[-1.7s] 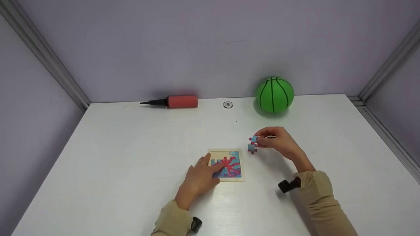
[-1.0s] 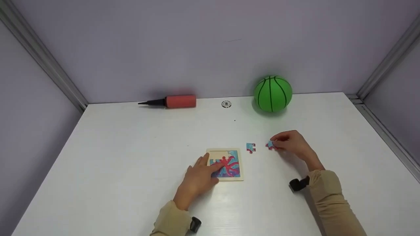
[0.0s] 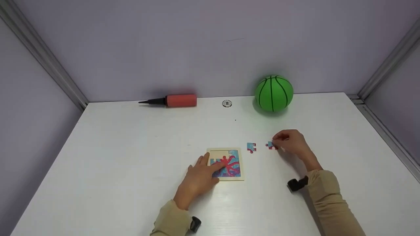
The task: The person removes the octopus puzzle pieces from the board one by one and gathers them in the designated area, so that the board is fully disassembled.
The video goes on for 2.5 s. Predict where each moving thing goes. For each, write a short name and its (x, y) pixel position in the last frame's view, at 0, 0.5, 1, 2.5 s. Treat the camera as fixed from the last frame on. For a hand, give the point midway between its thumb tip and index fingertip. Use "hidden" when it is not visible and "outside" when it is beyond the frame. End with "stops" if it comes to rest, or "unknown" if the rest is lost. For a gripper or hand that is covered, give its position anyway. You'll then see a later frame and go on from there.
right hand: (273, 139) (262, 140) (235, 146) (233, 151)

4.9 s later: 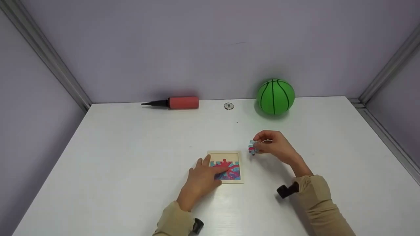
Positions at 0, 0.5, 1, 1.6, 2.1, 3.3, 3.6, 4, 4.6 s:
light blue corner puzzle piece with red patch: (253, 146) (270, 144) (292, 143) (294, 148) stops
right hand: (254, 142) (271, 139) (292, 138) (295, 143) (294, 144) (241, 147) (225, 151) (217, 156) (215, 159)

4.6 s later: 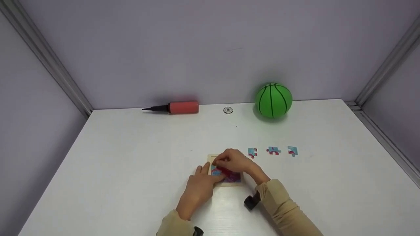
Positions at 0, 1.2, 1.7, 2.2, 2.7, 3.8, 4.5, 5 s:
left hand: (220, 177) (220, 178) (222, 177) (222, 175) (224, 181) (218, 190) stops

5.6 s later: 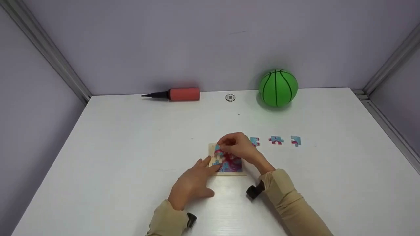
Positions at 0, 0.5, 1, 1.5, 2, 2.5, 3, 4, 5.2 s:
blue edge puzzle piece with red tentacle stripe: (219, 151) (247, 147) (259, 154) (256, 156) (256, 156) (255, 160) hidden hidden hidden
red octopus face puzzle piece: (228, 158) (228, 158) (228, 158) (228, 158) (228, 158) (228, 158) (227, 157) (228, 157) (244, 155)
left hand: (217, 177) (223, 170) (224, 172) (225, 172) (226, 173) stops
right hand: (220, 145) (246, 142) (260, 150) (257, 152) (257, 152) (239, 149) (227, 151) (227, 151) (244, 149)

